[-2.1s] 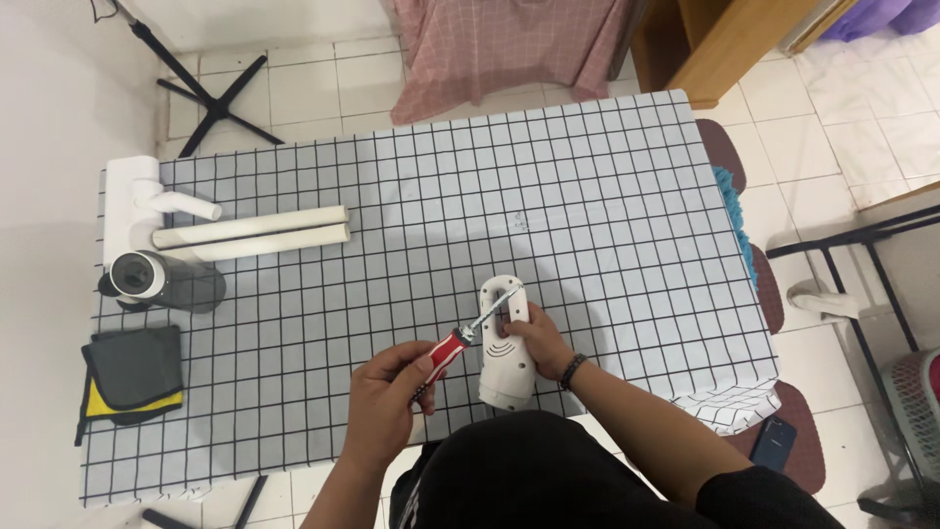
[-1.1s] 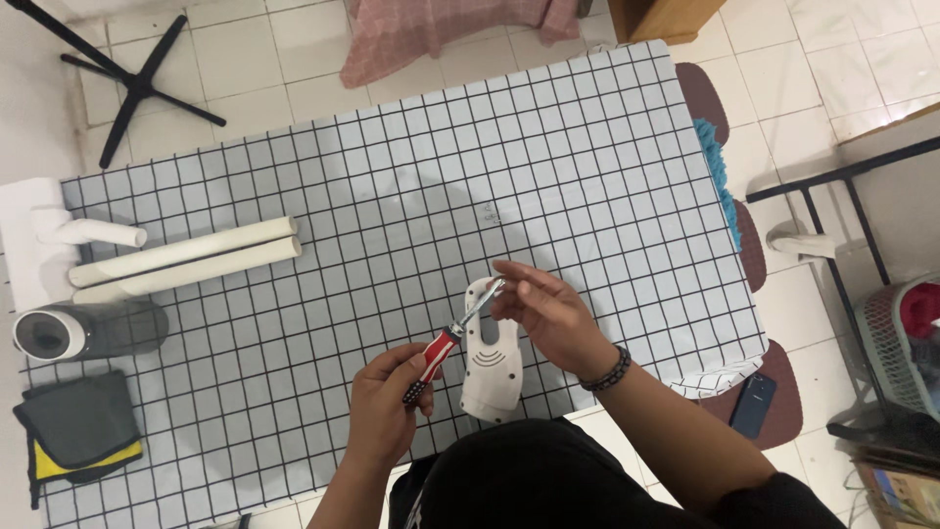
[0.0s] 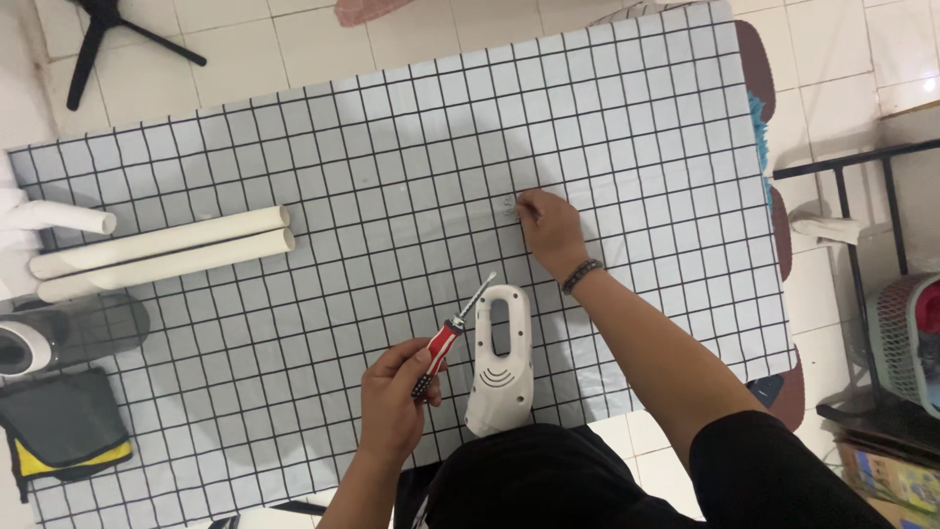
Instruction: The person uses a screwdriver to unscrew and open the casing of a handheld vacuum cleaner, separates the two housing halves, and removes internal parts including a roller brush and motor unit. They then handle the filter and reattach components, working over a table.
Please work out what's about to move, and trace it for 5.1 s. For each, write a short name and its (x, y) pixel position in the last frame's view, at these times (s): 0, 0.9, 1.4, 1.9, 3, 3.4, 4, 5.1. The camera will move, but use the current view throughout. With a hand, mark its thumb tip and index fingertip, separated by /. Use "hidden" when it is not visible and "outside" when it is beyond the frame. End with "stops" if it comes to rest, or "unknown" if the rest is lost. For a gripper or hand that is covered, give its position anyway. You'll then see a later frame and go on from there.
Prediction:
red flag-patterned screwdriver: (445, 336) (412, 330) (420, 334) (414, 424) stops
white handheld vacuum body: (501, 367) (502, 365) (514, 373) (530, 501) (489, 454) (472, 492) (463, 489) (515, 453)
left hand: (422, 352)/(434, 342) (407, 351)/(403, 343) (424, 353)/(410, 342) (452, 465)/(412, 355) (364, 421)/(356, 388) (345, 473)/(338, 432) (343, 461)/(344, 421) (518, 518)/(410, 424)
right hand: (519, 206)/(519, 201) (507, 359)/(530, 340) (525, 348)/(530, 338) (522, 424)/(520, 392) (642, 363)/(556, 305) (619, 360)/(528, 318) (590, 425)/(512, 345) (523, 449)/(502, 330)

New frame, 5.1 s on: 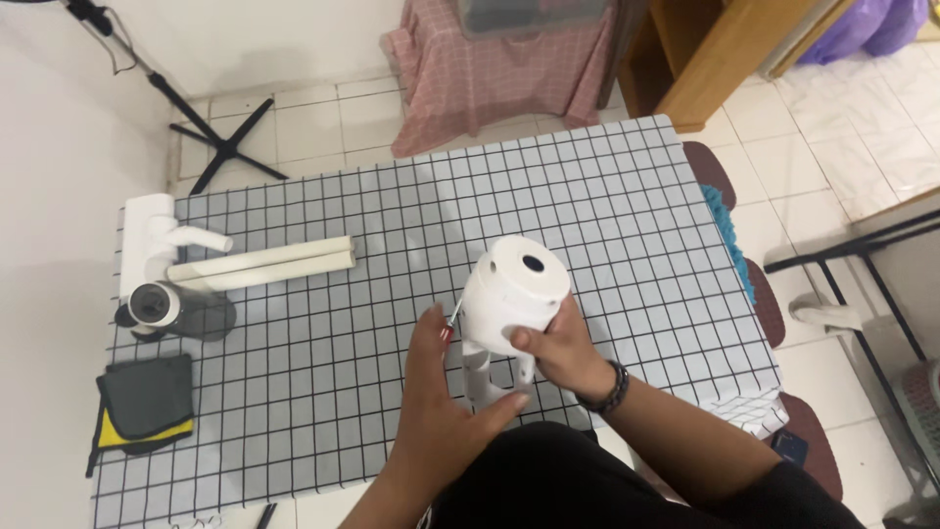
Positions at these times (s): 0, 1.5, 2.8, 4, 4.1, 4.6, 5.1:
red flag-patterned screwdriver: (446, 331) (446, 331) (446, 331) (442, 330) (448, 326) (467, 350) (513, 374)
white handheld vacuum body: (508, 309) (506, 350) (525, 314) (561, 344) (569, 345) (601, 329) (609, 332)
left hand: (514, 400)/(438, 314) (526, 383)/(476, 305) (553, 348)/(484, 274) (445, 345)/(432, 323) (454, 337)/(442, 311) (473, 369)/(468, 340) (502, 434)/(488, 394)
right hand: (517, 336)/(504, 273) (544, 357)/(500, 290) (554, 318)/(499, 269) (619, 313)/(531, 281) (629, 316)/(536, 284) (666, 321)/(574, 273) (681, 315)/(581, 265)

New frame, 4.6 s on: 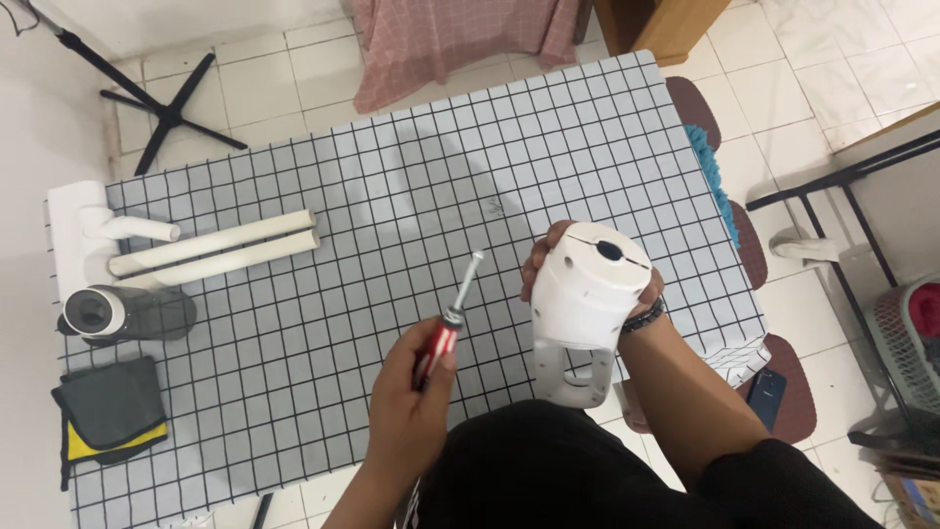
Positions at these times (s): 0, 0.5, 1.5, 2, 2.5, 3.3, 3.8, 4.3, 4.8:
red flag-patterned screwdriver: (444, 338) (492, 369) (477, 356) (432, 382) (429, 395) (428, 402) (409, 380) (408, 364) (396, 360)
white handheld vacuum body: (586, 306) (594, 308) (574, 303) (565, 335) (567, 351) (562, 364) (556, 354) (551, 336) (565, 310)
left hand: (451, 357)/(444, 325) (484, 433)/(465, 395) (471, 403)/(446, 362) (431, 406)/(406, 382) (423, 417)/(415, 391) (397, 399)/(408, 391) (358, 385)/(370, 374) (344, 366)/(391, 376) (326, 367)/(374, 384)
right hand: (656, 294)/(555, 244) (672, 286)/(561, 237) (616, 340)/(540, 251) (590, 401)/(536, 285) (586, 416)/(538, 306) (576, 422)/(530, 314) (567, 412)/(530, 306) (560, 398)/(528, 286) (583, 372)/(534, 264)

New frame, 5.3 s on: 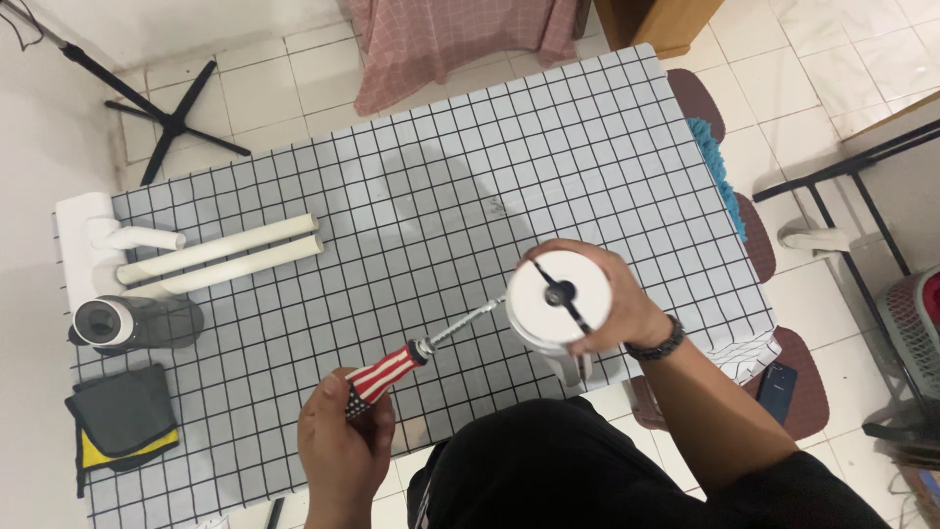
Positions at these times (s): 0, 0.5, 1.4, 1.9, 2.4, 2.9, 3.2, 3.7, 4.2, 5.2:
red flag-patterned screwdriver: (394, 367) (402, 347) (407, 305) (414, 289) (417, 287) (416, 285) (415, 286) (411, 287) (413, 296) (416, 402)
white handheld vacuum body: (558, 309) (507, 335) (498, 329) (505, 331) (505, 331) (505, 331) (505, 331) (505, 331) (496, 334) (560, 315)
small silver screw: (501, 300) (500, 277) (490, 243) (497, 233) (493, 232) (512, 216) (501, 203) hidden hidden hidden
left hand: (326, 374)/(374, 390) (339, 355)/(380, 375) (352, 312)/(386, 331) (359, 293)/(393, 315) (365, 290)/(399, 308) (366, 289)/(398, 307) (365, 291)/(397, 307) (363, 291)/(393, 309) (363, 306)/(393, 322) (344, 441)/(370, 424)
right hand: (568, 355)/(530, 257) (478, 368)/(460, 318) (479, 369)/(466, 297) (502, 248)/(484, 237) (501, 226)/(487, 228) (513, 209)/(514, 210) (502, 197)/(503, 202) (506, 255)/(513, 222) (497, 370)/(480, 308) (623, 294)/(498, 311)

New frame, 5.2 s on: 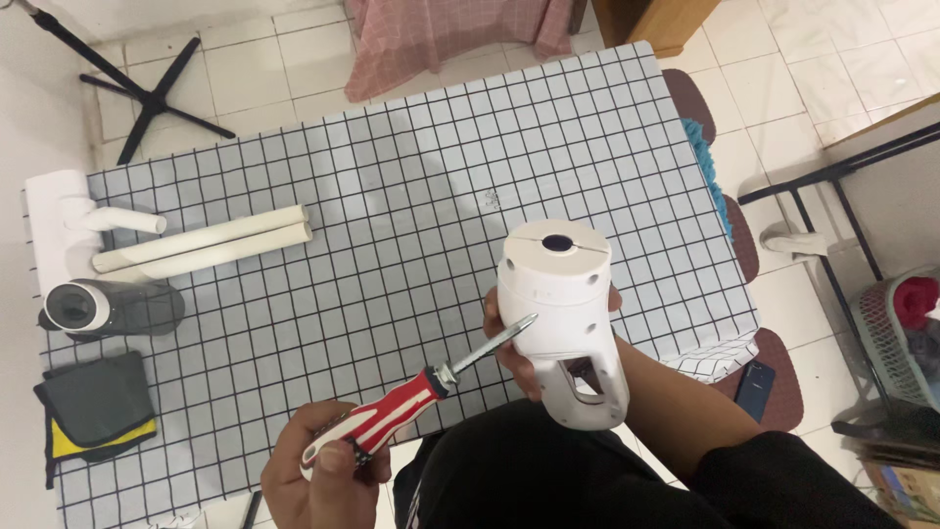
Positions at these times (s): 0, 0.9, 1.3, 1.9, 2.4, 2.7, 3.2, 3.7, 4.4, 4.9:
red flag-patterned screwdriver: (408, 400) (443, 377) (448, 372) (441, 353) (420, 347) (411, 343) (404, 342) (366, 318) (409, 317) (415, 269)
white handheld vacuum body: (561, 314) (546, 308) (531, 318) (527, 317) (522, 311) (516, 309) (522, 306) (527, 300) (505, 306) (492, 313)
left hand: (334, 439)/(359, 421) (414, 423)/(386, 402) (441, 411)/(408, 399) (432, 391)/(400, 370) (376, 363)/(389, 365) (395, 377)/(369, 354) (345, 351)/(370, 355) (324, 339)/(349, 339) (420, 338)/(402, 342) (478, 319)/(448, 249)
right hand: (622, 295)/(496, 309) (607, 282)/(484, 304) (573, 301)/(484, 307) (562, 307)/(484, 311) (554, 310)/(493, 297) (543, 307)/(488, 295) (550, 301)/(491, 290) (556, 297)/(497, 292) (523, 314)/(491, 285) (498, 327)/(481, 275)

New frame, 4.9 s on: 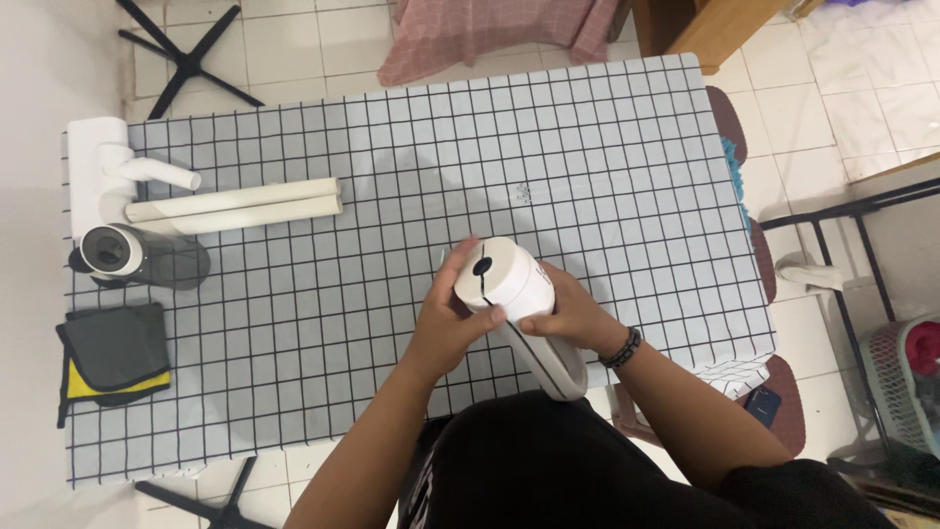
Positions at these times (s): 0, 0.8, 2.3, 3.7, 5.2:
white handheld vacuum body: (519, 309) (520, 313) (528, 315) (540, 314) (550, 324)
left hand: (504, 313)/(478, 241) (497, 317)/(474, 253) (478, 320)/(463, 258) (442, 312)/(448, 252) (454, 298)/(464, 259)
right hand: (520, 324)/(506, 271) (521, 327)/(510, 279) (565, 304)/(508, 275) (603, 252)/(517, 259) (616, 319)/(534, 267)

